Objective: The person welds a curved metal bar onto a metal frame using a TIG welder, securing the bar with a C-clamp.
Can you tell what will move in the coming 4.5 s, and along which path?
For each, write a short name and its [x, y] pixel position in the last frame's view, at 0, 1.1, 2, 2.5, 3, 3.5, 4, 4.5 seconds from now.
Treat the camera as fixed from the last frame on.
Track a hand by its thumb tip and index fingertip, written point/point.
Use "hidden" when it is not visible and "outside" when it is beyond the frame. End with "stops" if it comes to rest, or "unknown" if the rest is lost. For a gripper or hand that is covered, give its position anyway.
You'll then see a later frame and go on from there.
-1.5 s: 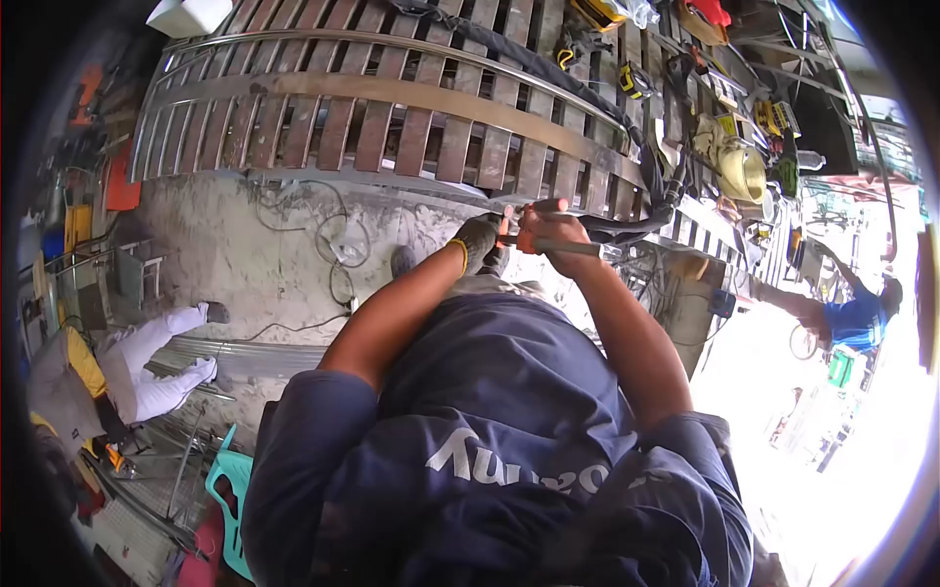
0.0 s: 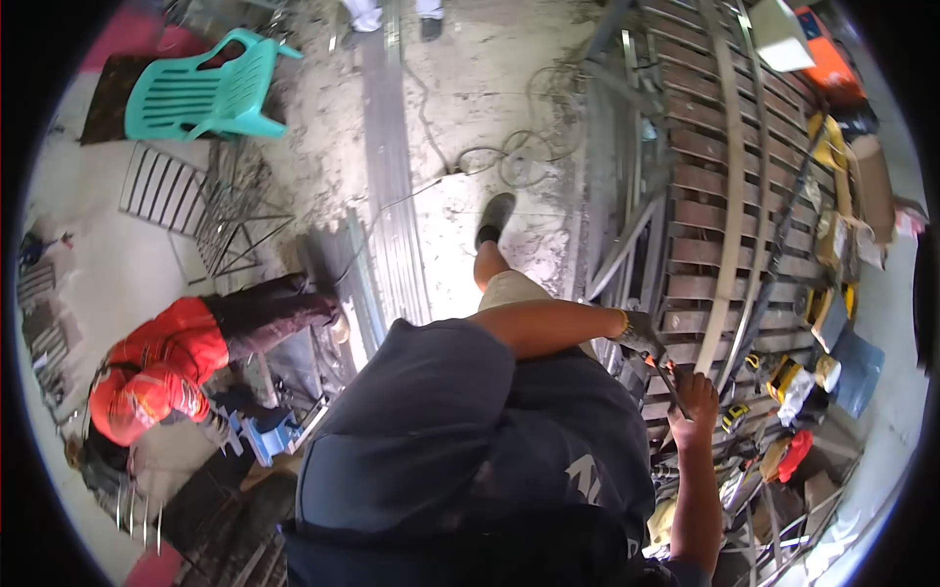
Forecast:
orange and steel bar clamp: [664, 374] [647, 255] [659, 184] [651, 259] [651, 368] [639, 374] [648, 372] [653, 373]
left hand: [662, 361]/[643, 358] [644, 252]/[642, 254] [669, 186]/[660, 201] [645, 254]/[637, 265] [642, 358]/[635, 362] [634, 355]/[626, 363] [641, 361]/[634, 366] [653, 369]/[637, 371]
right hand: [679, 384]/[687, 385] [686, 286]/[685, 248] [701, 205]/[700, 179] [687, 269]/[691, 269] [676, 390]/[687, 380] [675, 400]/[681, 386] [679, 389]/[690, 380] [678, 399]/[687, 378]

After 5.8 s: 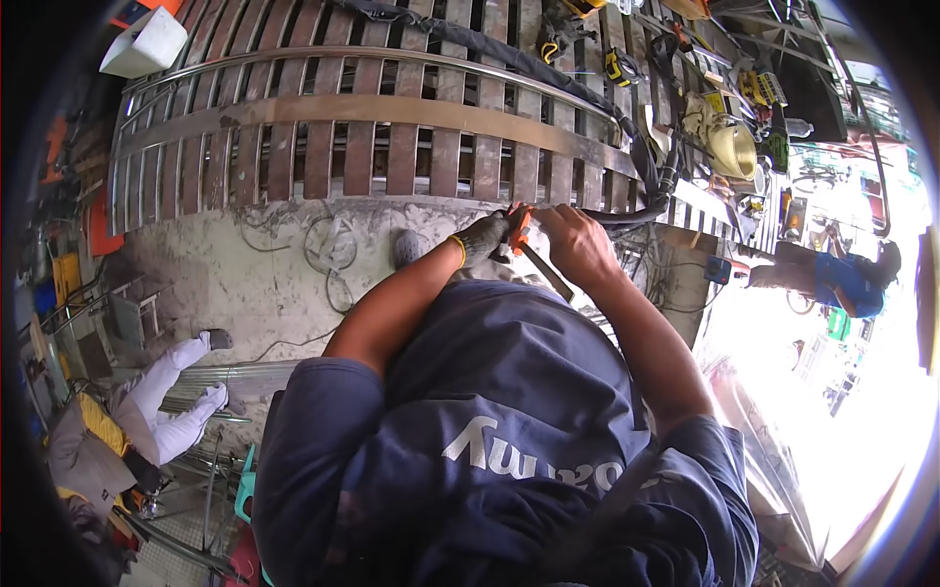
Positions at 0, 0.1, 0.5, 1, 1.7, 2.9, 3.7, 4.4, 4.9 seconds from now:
orange and steel bar clamp: [523, 235] [524, 234] [520, 237] [532, 220] [537, 216] [529, 211] [524, 211] stops
left hand: [520, 208]/[529, 221] [522, 209]/[526, 222] [523, 207]/[527, 221] [530, 195]/[535, 205] [535, 211]/[541, 213] [529, 205]/[534, 210] [498, 225]/[491, 229] [407, 191]/[397, 149] [399, 193]/[384, 159]
right hand: [560, 231]/[540, 213] [561, 231]/[540, 214] [560, 236]/[540, 220] [553, 212]/[548, 191] [547, 193]/[562, 177] [558, 191]/[558, 174] [541, 186]/[542, 181] [537, 188]/[531, 179] [531, 186]/[532, 183]

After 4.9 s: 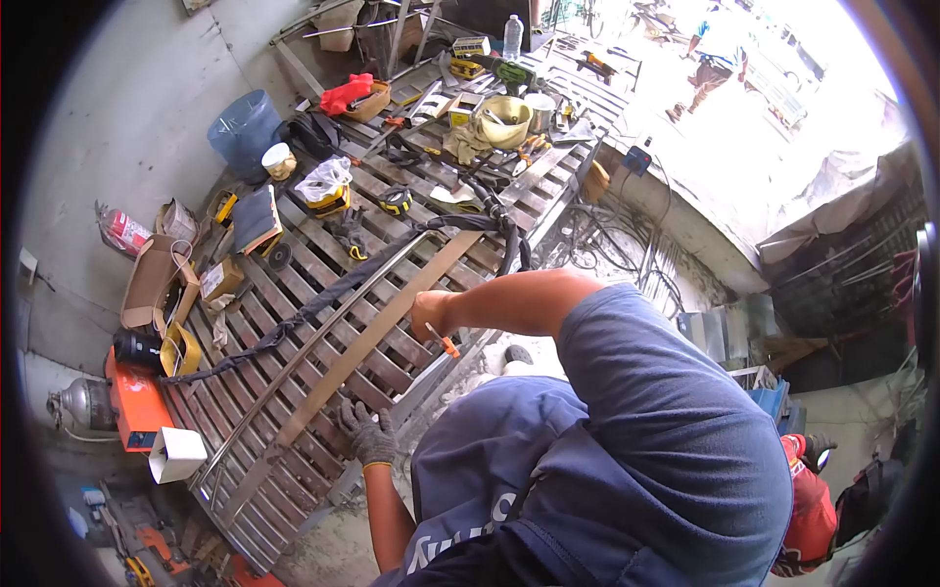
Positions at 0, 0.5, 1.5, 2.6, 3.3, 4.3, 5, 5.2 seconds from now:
left hand: [383, 411]/[357, 404] [383, 410]/[357, 403] [374, 407]/[346, 403] [380, 404]/[357, 398] [365, 388]/[339, 400] [397, 399]/[368, 394] stops
right hand: [430, 330]/[430, 327] [434, 327]/[427, 321] [448, 334]/[447, 327] [593, 323]/[594, 334] [646, 340]/[647, 340] [602, 375]/[605, 377] [546, 275]/[587, 231] [488, 304]/[545, 258]

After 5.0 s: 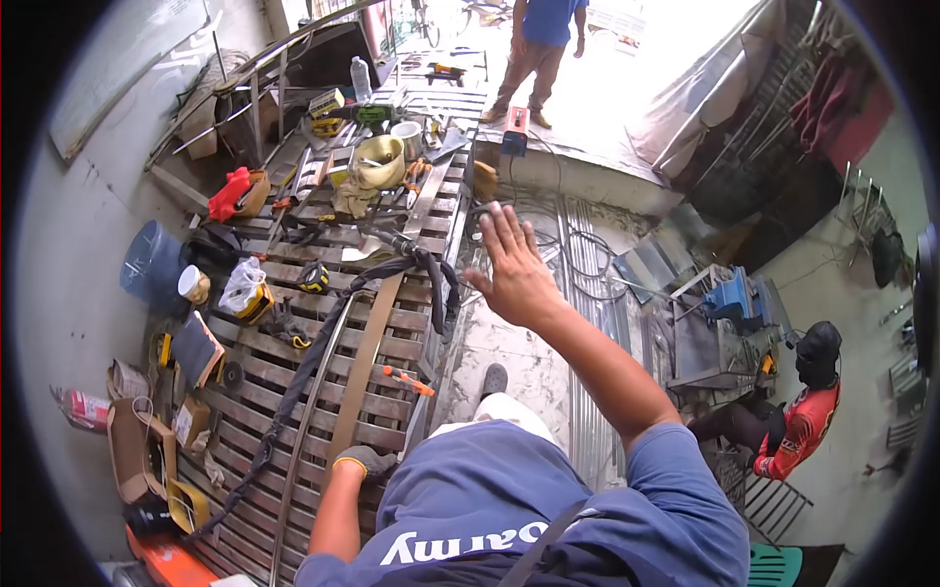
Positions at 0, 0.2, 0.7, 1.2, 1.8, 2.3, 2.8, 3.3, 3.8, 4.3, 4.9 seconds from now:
right hand: [475, 284]/[494, 229] [436, 334]/[467, 270] [413, 296]/[428, 247] [512, 417]/[517, 414] [533, 400]/[540, 398] [531, 410]/[540, 408] [521, 417]/[523, 413] [526, 421]/[530, 418] stops

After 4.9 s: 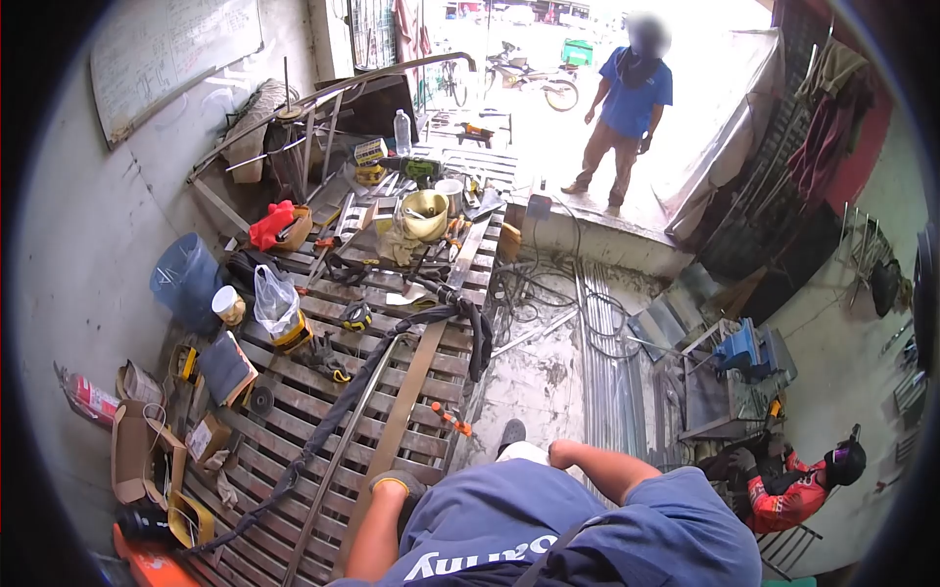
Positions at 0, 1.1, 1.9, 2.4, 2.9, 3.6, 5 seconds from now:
left hand: [432, 492]/[410, 485] [426, 485]/[406, 490] [463, 386]/[463, 370] [584, 374]/[591, 371] [718, 482]/[720, 479] [688, 489]/[688, 480] outside
right hand: [547, 462]/[556, 461] [548, 456]/[551, 453] [584, 434]/[580, 431] [613, 519]/[610, 516] outside outside outside

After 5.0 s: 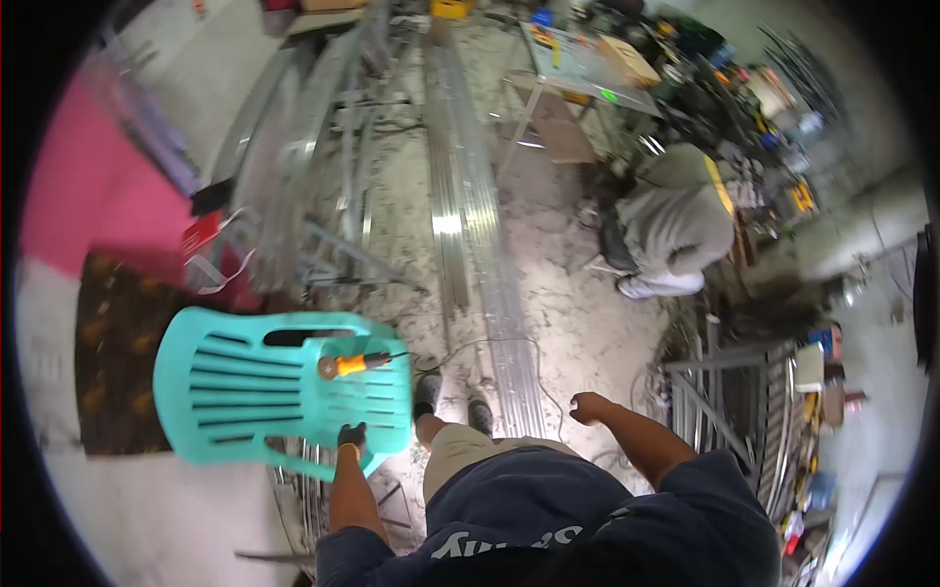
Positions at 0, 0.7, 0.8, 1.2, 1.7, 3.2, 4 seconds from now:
orange angle grinder: [350, 365] [361, 352] [357, 366] [361, 372] [382, 364] [739, 384] [791, 387]
left hand: [361, 425]/[351, 424] [320, 336]/[301, 343] [345, 355]/[325, 353] [349, 384]/[338, 374] [393, 368]/[381, 360] [734, 378]/[727, 395] [795, 396]/[791, 399]
right hand: [569, 414]/[571, 403] [552, 470]/[561, 469] [549, 473]/[558, 472] [536, 477]/[544, 475] [529, 483]/[538, 479] [614, 527]/[612, 526] [686, 522]/[677, 526]

